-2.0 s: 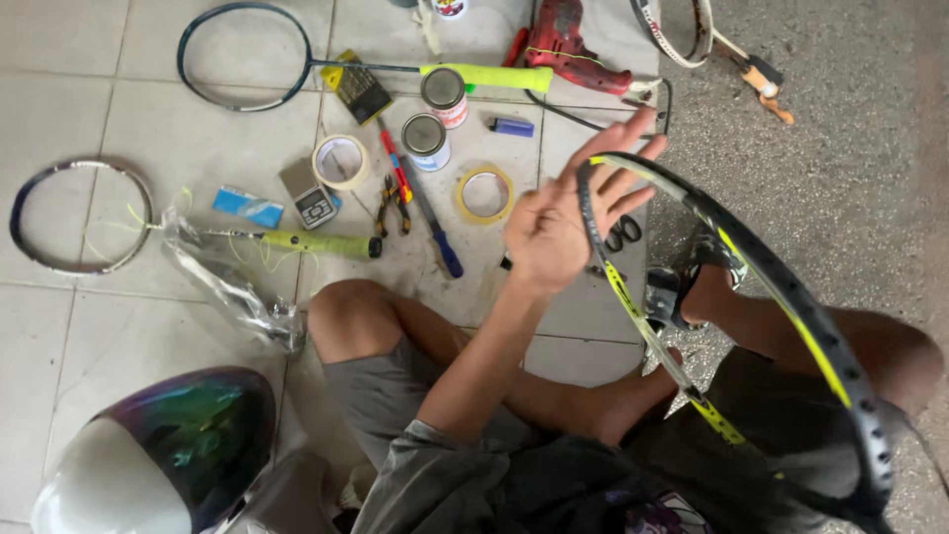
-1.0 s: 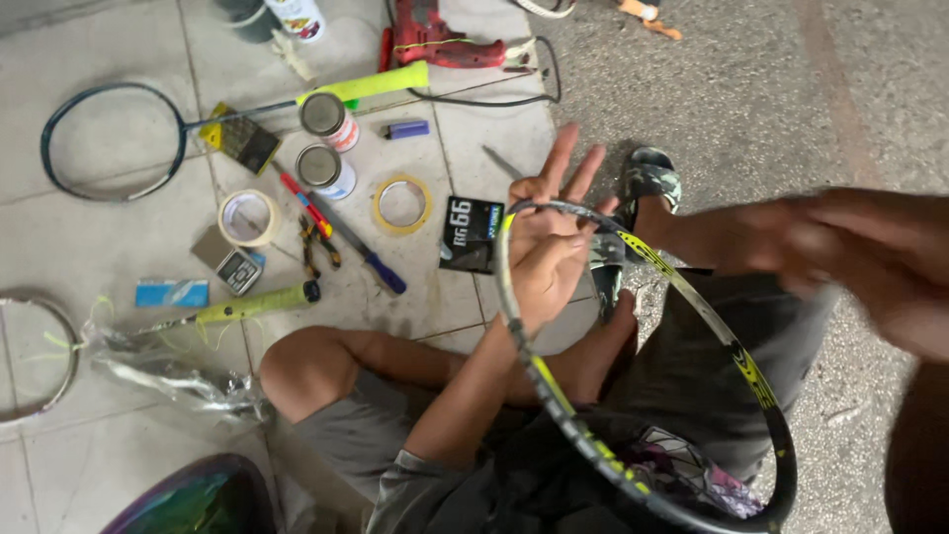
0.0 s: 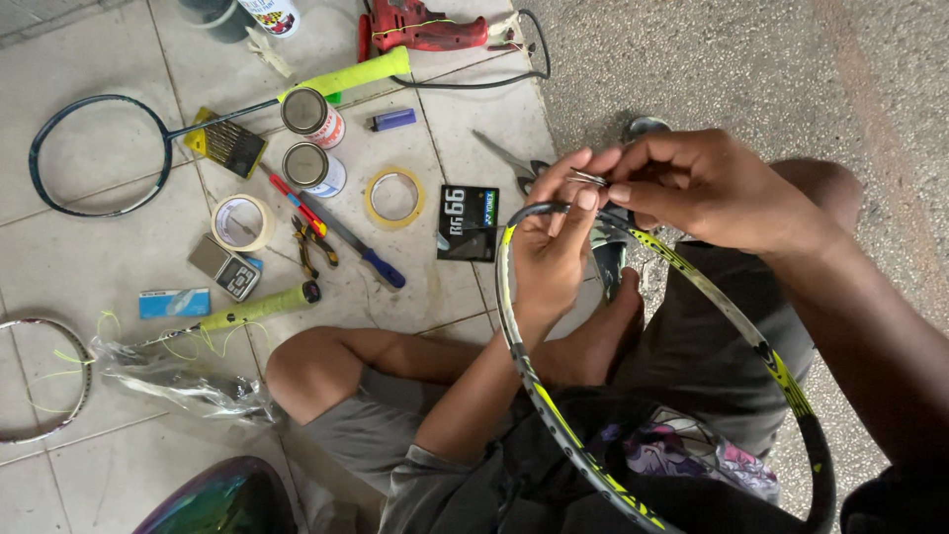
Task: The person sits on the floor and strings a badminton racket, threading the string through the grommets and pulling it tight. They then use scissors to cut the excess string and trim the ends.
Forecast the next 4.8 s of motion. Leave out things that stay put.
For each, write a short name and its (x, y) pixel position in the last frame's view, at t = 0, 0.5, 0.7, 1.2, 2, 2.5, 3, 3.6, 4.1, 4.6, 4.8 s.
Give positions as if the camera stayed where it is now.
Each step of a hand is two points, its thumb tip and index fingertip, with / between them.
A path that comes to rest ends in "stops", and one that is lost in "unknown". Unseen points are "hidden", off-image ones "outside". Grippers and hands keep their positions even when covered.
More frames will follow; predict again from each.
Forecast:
black and yellow unstrung badminton racket: (663, 371) (658, 381) (655, 381) (672, 388) (639, 375) (627, 349) (673, 351) stops
thin black strip: (595, 179) (604, 190) (611, 200) (607, 188) (614, 191) (617, 195) (646, 192) (603, 203) (598, 183) (607, 192) (614, 194)
left hand: (590, 195)/(588, 156) (581, 194)/(584, 161) (563, 196)/(562, 153) (604, 199)/(615, 192) (578, 192)/(583, 194) (579, 199)/(579, 205) (572, 227)/(547, 169) (579, 221)/(562, 164) (586, 205)/(571, 165) (598, 205)/(571, 159) (607, 205)/(574, 159)
right hand: (613, 197)/(601, 188) (637, 217)/(638, 231) (648, 222)/(641, 232) (624, 200)/(620, 204) (637, 218)/(627, 200) (635, 207)/(628, 205) (662, 188)/(655, 184) (623, 213)/(617, 207) (622, 195)/(615, 190) (628, 200)/(626, 195) (628, 200)/(632, 198)

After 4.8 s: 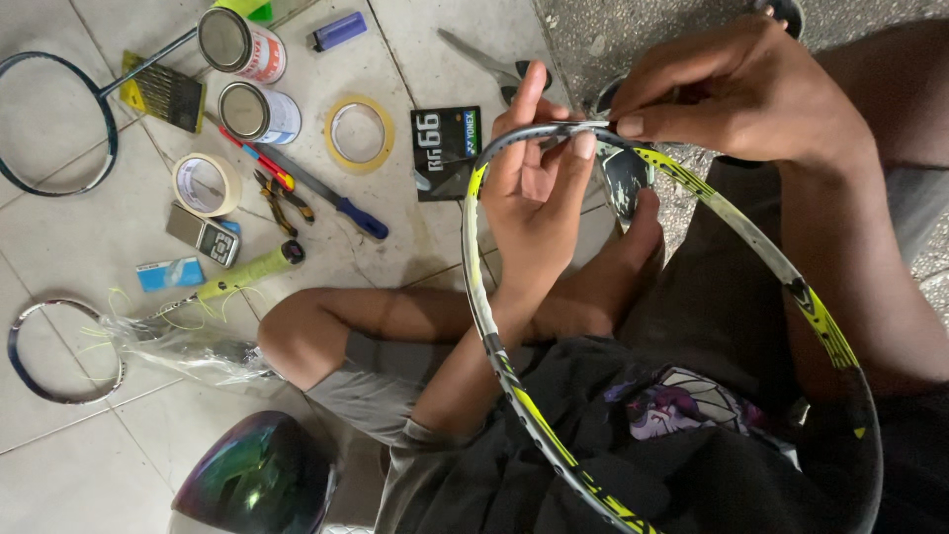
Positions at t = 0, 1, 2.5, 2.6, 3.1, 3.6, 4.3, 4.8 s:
black and yellow unstrung badminton racket: (670, 338) (661, 344) (673, 341) (674, 328) (738, 218) (736, 202) (738, 203) (746, 202)
thin black strip: (596, 125) (582, 134) (582, 124) (582, 121) (571, 136) (560, 141) (562, 140) (567, 136)
left hand: (586, 143)/(536, 77) (565, 134)/(532, 83) (575, 140)/(529, 66) (574, 142)/(520, 74) (551, 137)/(524, 80) (546, 150)/(513, 78) (538, 162)/(516, 76) (541, 156)/(522, 82)
right hand: (616, 131)/(623, 127) (591, 130)/(597, 132) (597, 127)/(606, 127) (597, 132)/(598, 129) (586, 136)/(584, 144) (590, 133)/(589, 142) (589, 129)/(593, 143) (594, 125)/(592, 133)

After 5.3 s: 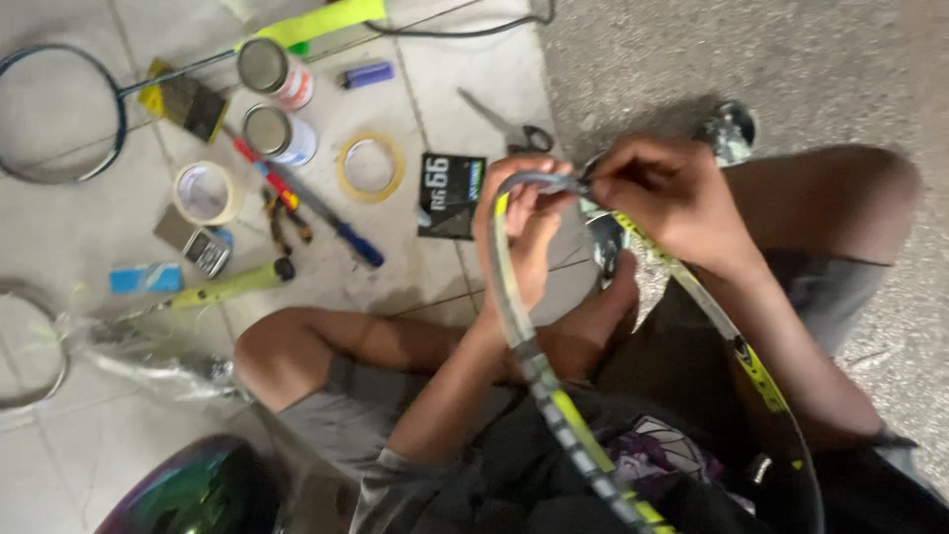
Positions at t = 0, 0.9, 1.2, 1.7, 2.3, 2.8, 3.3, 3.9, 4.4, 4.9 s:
black and yellow unstrung badminton racket: (652, 356) (636, 368) (626, 360) outside (614, 17) (591, 35) stops
thin black strip: (578, 184) (581, 179) (641, 163) (600, 271) (745, 89) (706, 76) (572, 123) (545, 133) stops
left hand: (556, 196)/(545, 166) (530, 207)/(535, 185) (518, 217)/(538, 208) outside (552, 4)/outside (535, 21)/(492, 11) (558, 149)/(556, 123) (535, 162)/(532, 139) (541, 160)/(531, 133) (543, 160)/(529, 135)
right hand: (590, 190)/(592, 174) (601, 183)/(601, 179) (627, 175)/(627, 173) (622, 273)/(614, 277) (749, 109)/(745, 114) (709, 95)/(709, 95) (583, 141)/(578, 141) (549, 153)/(542, 150) (551, 147)/(544, 144) (551, 142)/(541, 140)

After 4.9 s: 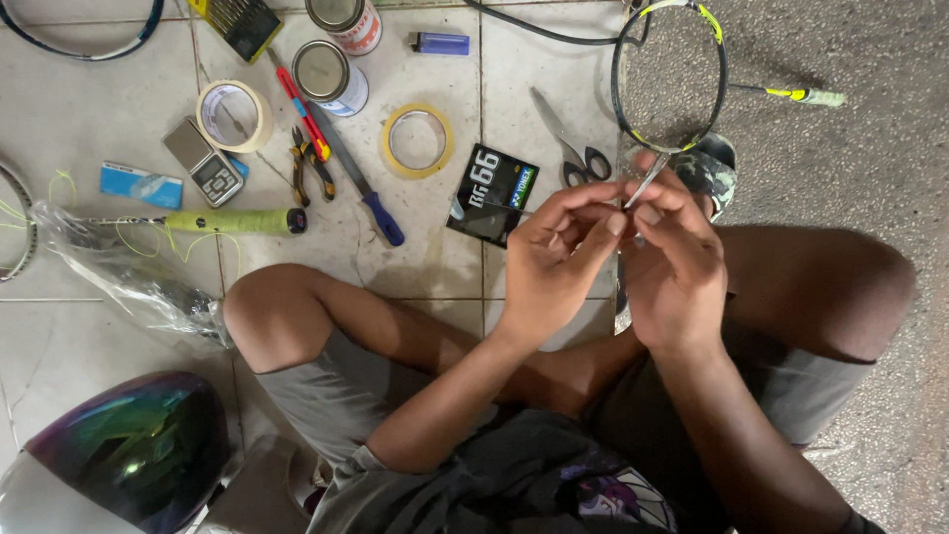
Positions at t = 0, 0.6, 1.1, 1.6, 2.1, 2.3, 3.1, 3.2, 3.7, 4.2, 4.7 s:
black-handled scissors: (569, 142) (569, 142) (569, 142) (575, 156) (562, 271) (541, 283) (543, 283) (545, 283) (550, 283) (552, 295) (545, 299)
thin black strip: (639, 190) (642, 201) (592, 201) (464, 238) (446, 225) (466, 224) (477, 231) (477, 232) (467, 240) (455, 264) (458, 279)
left hand: (626, 218)/(617, 186) (625, 221)/(631, 208) (557, 224)/(564, 233) (456, 242)/(460, 252) (431, 243)/(442, 244) (446, 247)/(458, 251) (460, 254)/(466, 256) (458, 256)/(464, 251) (442, 266)/(441, 217) (452, 296)/(463, 265) (462, 299)/(471, 264)
right hand: (642, 204)/(633, 198) (656, 183)/(655, 195) (631, 168)/(633, 150) (575, 179)/(600, 175) (577, 317)/(589, 296) (569, 344)/(581, 316) (573, 327)/(605, 305) (577, 326)/(606, 303) (580, 330)/(606, 313) (588, 339)/(612, 313) (580, 334)/(603, 326)

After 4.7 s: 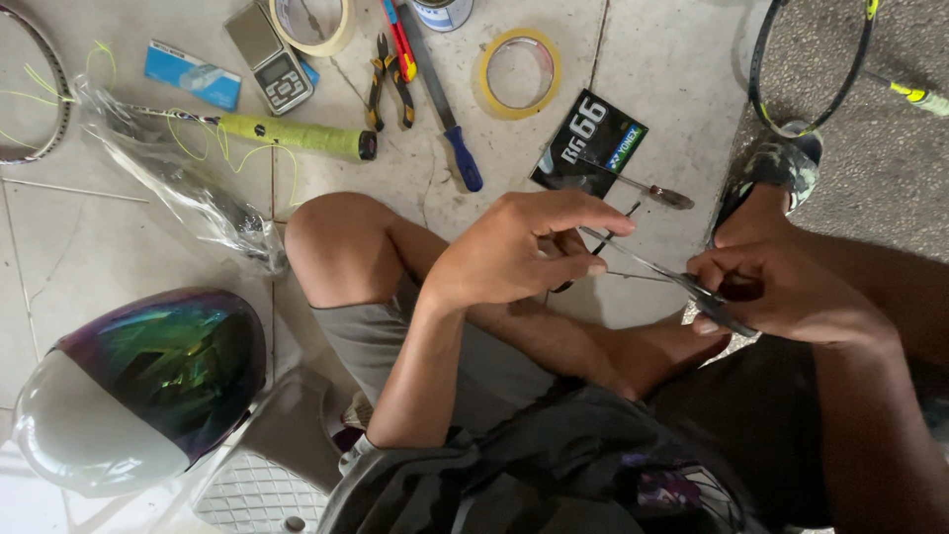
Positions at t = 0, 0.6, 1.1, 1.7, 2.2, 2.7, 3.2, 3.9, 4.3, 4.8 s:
right hand: (689, 319)/(720, 314) (679, 324)/(714, 310) (684, 321)/(719, 315) (691, 328)/(722, 310) (696, 327)/(739, 313) (696, 327)/(740, 312) (699, 335)/(706, 319) (692, 337)/(711, 310) (688, 332)/(717, 312) (694, 331)/(721, 322)

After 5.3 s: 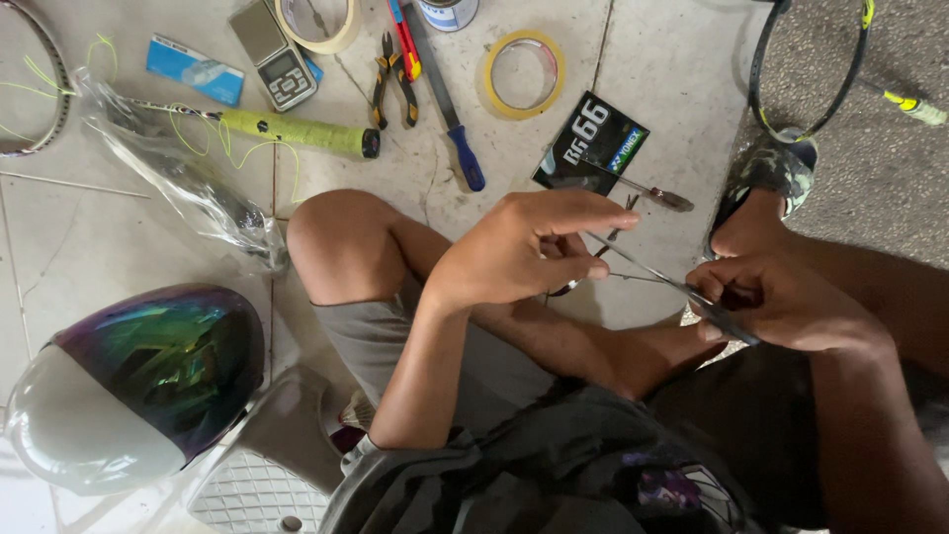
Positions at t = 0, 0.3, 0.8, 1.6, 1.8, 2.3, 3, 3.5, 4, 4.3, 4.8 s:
black-handled scissors: (673, 283) (744, 246) (854, 152) (861, 183) (882, 177) (885, 203) (843, 205) (884, 215) (862, 195) (848, 187) (831, 185)
thin black strip: (609, 242) (594, 234) (691, 276) (707, 335) (707, 335) (671, 291) (694, 299) (709, 266) (711, 249) stops
left hand: (603, 262)/(634, 216) (605, 239)/(625, 171) (696, 291)/(742, 226) (708, 347)/(762, 288) (707, 348)/(759, 289) (678, 289)/(688, 171) (699, 327)/(717, 192) (696, 264)/(699, 278) (699, 251)/(706, 246) (699, 251)/(707, 248) (698, 252)/(703, 254)
right hand: (694, 329)/(714, 324) (752, 293)/(717, 274) (750, 227)/(789, 206) (739, 262)/(758, 205) (749, 251)/(775, 190) (739, 280)/(779, 214) (724, 283)/(745, 221) (739, 271)/(793, 207) (737, 250)/(758, 216) (725, 240)/(766, 205) (716, 247)/(751, 205)

